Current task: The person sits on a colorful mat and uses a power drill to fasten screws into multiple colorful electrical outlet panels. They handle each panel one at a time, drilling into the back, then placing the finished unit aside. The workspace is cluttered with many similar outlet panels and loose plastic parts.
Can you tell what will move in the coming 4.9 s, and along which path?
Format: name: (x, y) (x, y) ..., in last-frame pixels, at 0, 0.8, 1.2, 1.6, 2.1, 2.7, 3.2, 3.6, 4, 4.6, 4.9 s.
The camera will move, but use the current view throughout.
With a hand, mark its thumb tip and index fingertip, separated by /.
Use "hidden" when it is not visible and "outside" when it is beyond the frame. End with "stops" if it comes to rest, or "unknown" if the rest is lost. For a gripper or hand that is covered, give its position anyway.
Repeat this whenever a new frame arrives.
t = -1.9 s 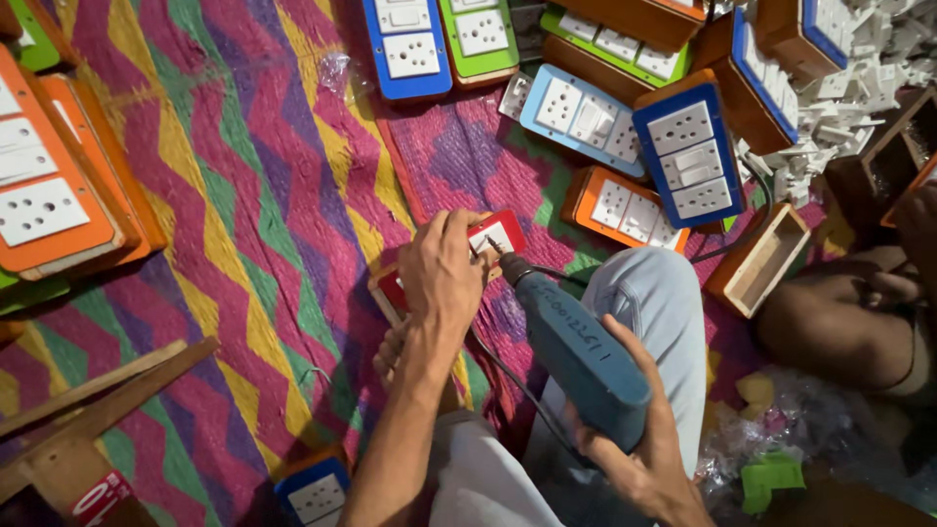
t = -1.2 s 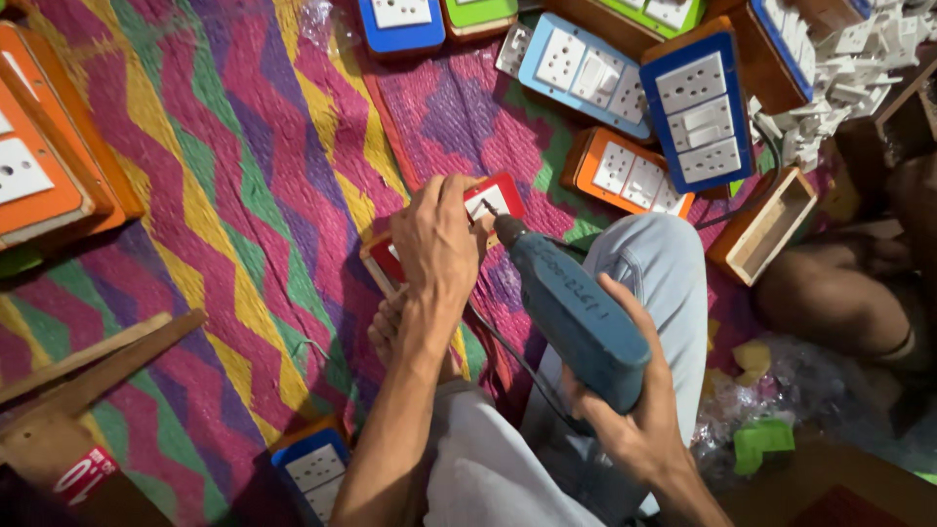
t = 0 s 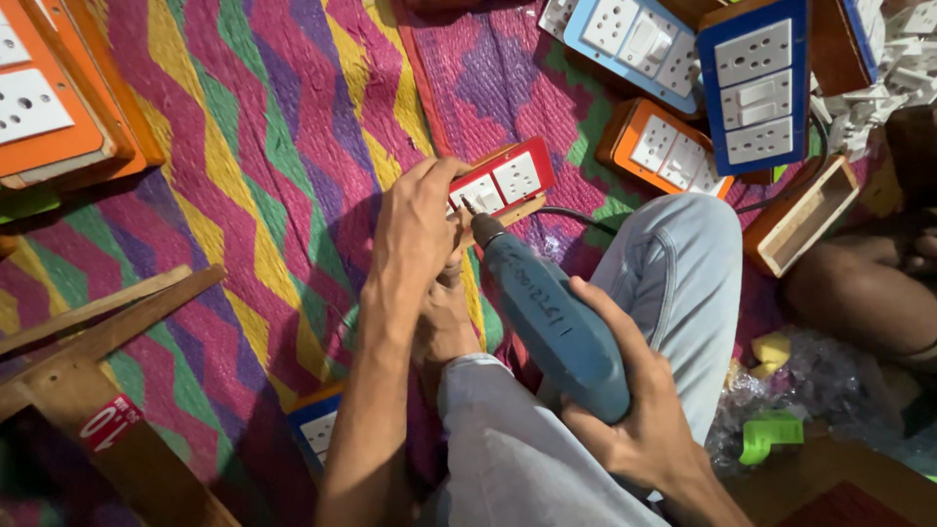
teal power drill: (555, 321) (560, 317) (563, 314) (564, 315) (550, 309) (529, 326) (518, 332) (559, 326) (782, 321) (591, 334) (587, 321)
left hand: (459, 208)/(462, 169) (463, 213)/(451, 179) (464, 213)/(450, 181) (464, 213)/(450, 181) (459, 208)/(450, 179) (433, 228)/(426, 196) (438, 223)/(429, 193) (439, 214)/(435, 194) (475, 172)/(471, 147) (448, 162)/(451, 130) (441, 169)/(434, 164)
right hand: (567, 401)/(577, 280) (582, 402)/(579, 278) (586, 398)/(585, 276) (590, 397)/(584, 276) (569, 393)/(573, 274) (553, 406)/(544, 287) (525, 414)/(522, 278) (569, 407)/(571, 279) (707, 424)/(696, 322) (592, 425)/(621, 303) (584, 412)/(614, 281)

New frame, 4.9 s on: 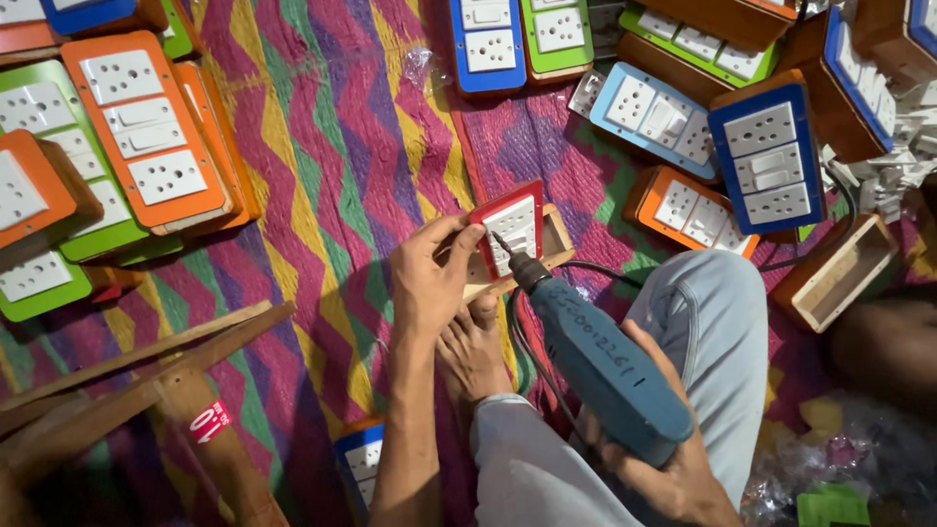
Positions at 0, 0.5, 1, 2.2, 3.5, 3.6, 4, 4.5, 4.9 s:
teal power drill: (608, 366) (602, 367) (593, 364) (583, 361) (585, 363) (584, 363) (583, 363) (579, 362) (589, 363)
red outlet panel: (511, 231) (501, 225) (504, 222) (498, 216) stops
left hand: (477, 227)/(472, 221) (473, 224)/(467, 218) (478, 229)/(472, 242) (478, 241)/(469, 253) (478, 244)/(475, 249) (477, 245)/(474, 249) (478, 245)/(475, 250) (480, 245)/(474, 252) (486, 251)/(471, 242)
right hand: (605, 454)/(633, 330) (600, 453)/(624, 334) (598, 452)/(616, 333) (593, 443)/(605, 327) (596, 442)/(610, 328) (596, 441)/(608, 328) (598, 443)/(607, 329) (592, 441)/(602, 326) (594, 447)/(609, 331)

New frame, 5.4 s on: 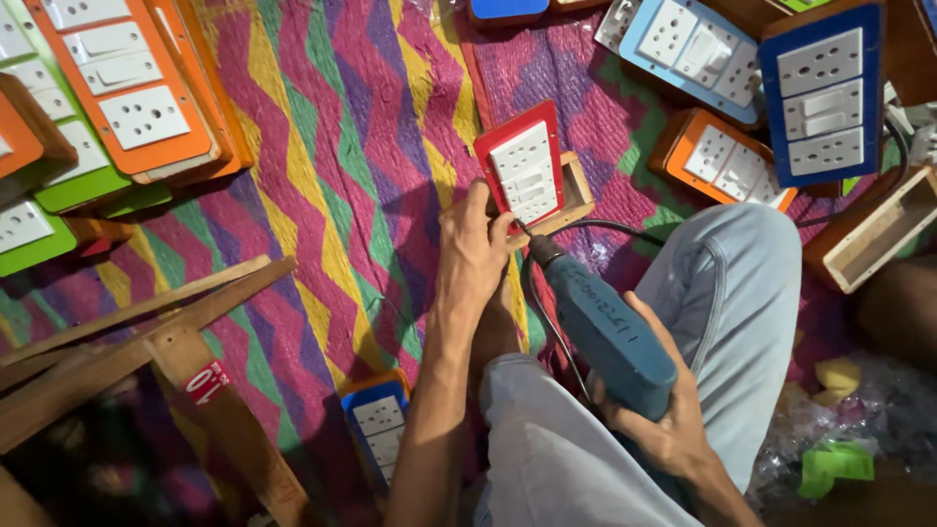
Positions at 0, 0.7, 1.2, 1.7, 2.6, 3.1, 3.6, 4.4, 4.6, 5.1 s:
teal power drill: (608, 334) (609, 335) (649, 333) (739, 271) (709, 261) (710, 240) (726, 261) (742, 283) (759, 323) (711, 288)
red outlet panel: (523, 167) (523, 167) (518, 156) (528, 211) (517, 186) outside outside outside stops
open wooden box: (542, 205) (542, 205) (542, 205) (539, 224) (509, 213) outside outside hidden hidden hidden
blue outlet panel on wooden box: (508, 7) (508, 7) (508, 7) (508, 7) (508, 7) (508, 7) (508, 7) (508, 7) (619, 6) (520, 144)
left hand: (509, 211)/(492, 194) (511, 213)/(494, 202) (518, 206)/(497, 188) (563, 237)/(548, 212) (537, 223)/(574, 91) outside outside outside outside (514, 193)/(502, 102)
right hand: (612, 414)/(631, 300) (614, 414)/(632, 298) (643, 414)/(674, 293) (731, 313)/(742, 252) (715, 264)/(709, 221) (496, 222)/(432, 183) (474, 197)/(436, 162) (470, 266)/(468, 229) (548, 296)/(554, 248) (706, 330)/(741, 256)

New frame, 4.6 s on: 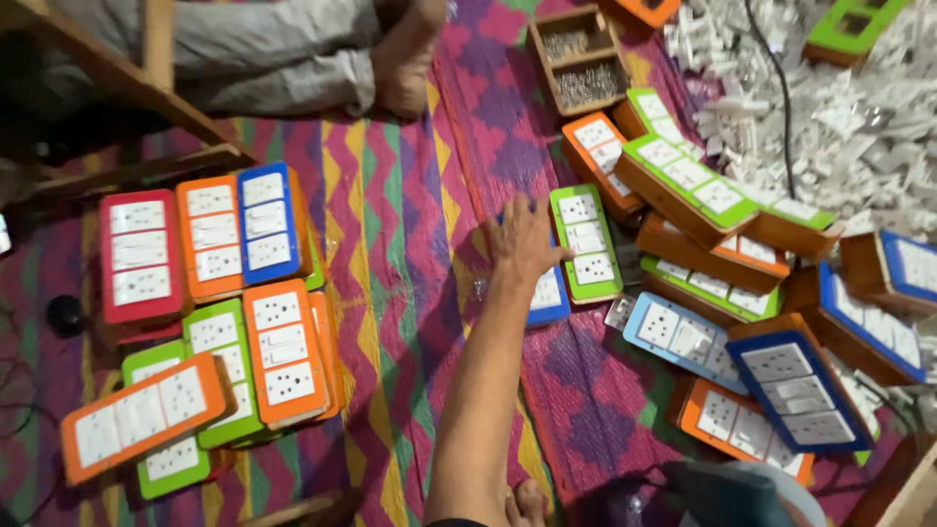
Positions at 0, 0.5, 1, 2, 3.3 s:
teal power drill: (729, 498) (668, 475) (674, 502) (634, 504) outside
blue outlet panel on wooden box: (536, 271) (477, 364) (509, 425) (500, 415) (497, 429)
left hand: (565, 254)/(533, 196) (487, 413)/(465, 346) (512, 427)/(511, 395) (525, 420)/(514, 392) (489, 466)/(467, 435)
right hand: (537, 495)/(535, 442) (676, 520)/(685, 441) outside/(675, 511) outside/(642, 483) outside/(606, 512)

